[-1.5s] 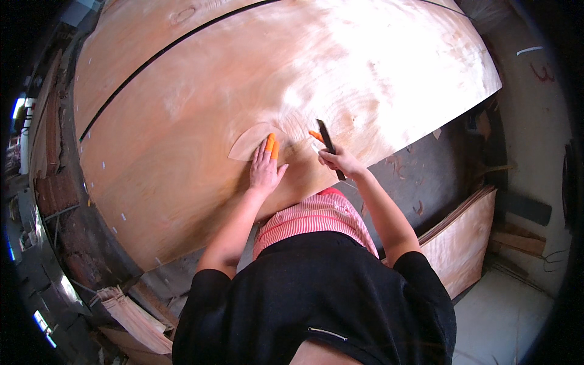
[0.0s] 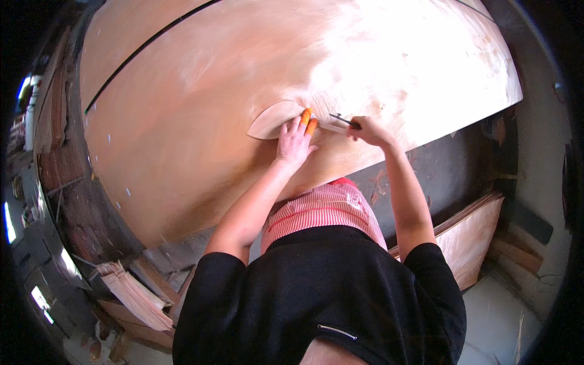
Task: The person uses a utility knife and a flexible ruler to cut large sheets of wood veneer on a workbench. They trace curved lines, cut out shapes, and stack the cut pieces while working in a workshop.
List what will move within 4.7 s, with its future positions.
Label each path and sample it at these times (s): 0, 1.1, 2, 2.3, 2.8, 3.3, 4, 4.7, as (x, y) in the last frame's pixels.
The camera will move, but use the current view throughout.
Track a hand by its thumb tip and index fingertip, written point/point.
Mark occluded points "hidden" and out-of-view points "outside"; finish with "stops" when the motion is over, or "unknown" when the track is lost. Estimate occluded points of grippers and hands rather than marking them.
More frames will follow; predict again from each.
black utility knife: (347, 121) (296, 106) (314, 135) (332, 130) (285, 118) (271, 117) (335, 166) (294, 180)
left hand: (316, 148)/(313, 123) (279, 121)/(276, 108) (298, 158)/(295, 141) (301, 159)/(296, 142) (274, 156)/(263, 138) (264, 152)/(255, 131) (263, 154)/(260, 141) (225, 151)/(202, 135)
right hand: (354, 132)/(356, 133) (296, 115)/(301, 115) (305, 150)/(309, 150) (331, 142)/(333, 143) (279, 132)/(280, 134) (268, 130)/(270, 131) (326, 172)/(323, 178) (294, 188)/(292, 187)

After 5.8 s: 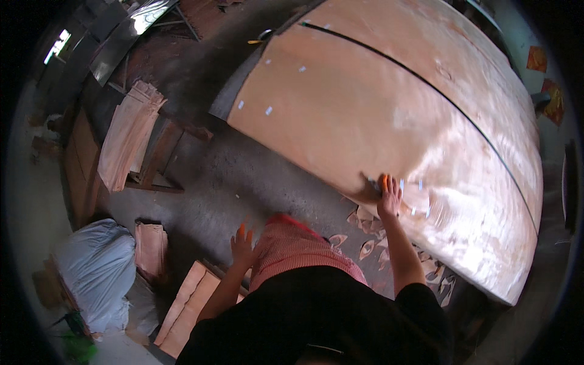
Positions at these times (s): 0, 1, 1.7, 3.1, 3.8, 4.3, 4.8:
black utility knife: (378, 186) (270, 102) (262, 97) (252, 139) (236, 113) (229, 130) (176, 183)
large patched wood veneer sheet: (401, 160) (401, 160) (401, 160) (385, 184) (398, 199) (416, 210) (359, 240)
long black flexible ruler: (443, 96) (443, 96) (443, 96) (262, 127) (247, 139) (227, 164) (214, 184)
left hand: (259, 244)/(249, 229) (176, 165)/(176, 159) (272, 36)/(277, 30) (223, 95)/(221, 99) (217, 97)/(219, 101) (239, 86)/(241, 92) (215, 122)/(220, 124)
right hand: (386, 198)/(388, 177) (277, 102)/(279, 91) (261, 102)/(273, 93) (248, 134)/(253, 131) (232, 103)/(238, 116) (230, 118)/(232, 127) (181, 169)/(178, 166)

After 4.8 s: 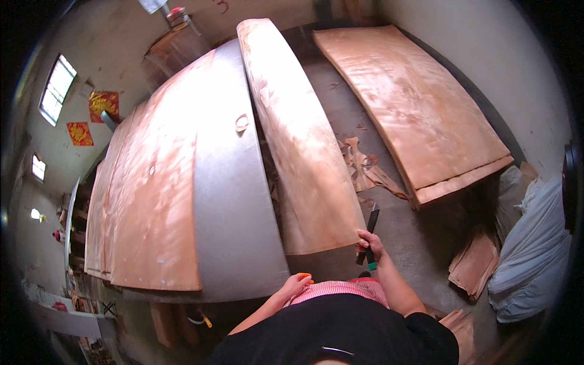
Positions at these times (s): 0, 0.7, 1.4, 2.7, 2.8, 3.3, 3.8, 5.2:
black utility knife: (372, 221) (487, 185) (509, 151) (509, 147) (504, 145) (509, 139) (505, 138) (499, 148)
large patched wood veneer sheet: (297, 137) (390, 118) (429, 102) (436, 94) (433, 95) (434, 123) (430, 135) (429, 143)
long black flexible ruler: (370, 258) (482, 222) (507, 185) (516, 164) (511, 165) (514, 155) hidden hidden
left hand: (310, 277)/(310, 277) (361, 217)/(365, 229) (398, 188)/(400, 187) (453, 175)/(455, 175) (449, 171)/(450, 172) (439, 183)/(438, 185) (437, 185)/(436, 188) (430, 192)/(429, 193)
right hand: (360, 231)/(362, 238) (477, 194)/(477, 194) (505, 158)/(506, 159) (508, 149)/(507, 148) (503, 147)/(503, 146) (505, 142)/(505, 142) (502, 140)/(505, 138) (497, 150)/(499, 148)

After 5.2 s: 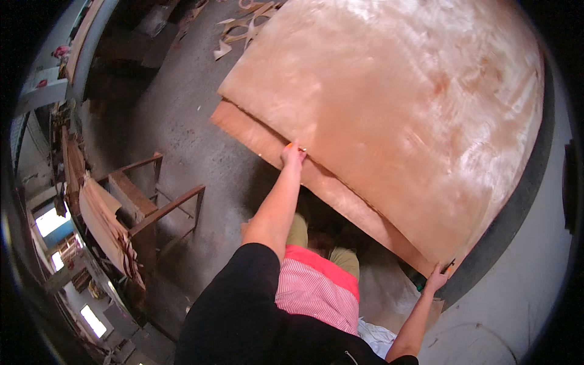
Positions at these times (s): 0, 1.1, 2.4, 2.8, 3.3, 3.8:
black utility knife: (447, 266) (446, 267) (438, 259) (410, 293) (428, 312) (421, 303)
large patched wood veneer sheet: (397, 100) (394, 107) (401, 145) (465, 115) stops
long black flexible ruler: hidden hidden hidden (421, 282) (500, 234) (518, 216)
left hand: (296, 139)/(297, 140) (304, 142)/(303, 145) (281, 133)/(284, 138) (297, 211)/(292, 212) (329, 220)/(324, 220) (324, 221)/(320, 219)
right hand: (441, 262)/(449, 265) (440, 263)/(448, 267) (434, 258)/(439, 263) (407, 293)/(407, 297) (427, 312)/(427, 315) (420, 303)/(417, 306)

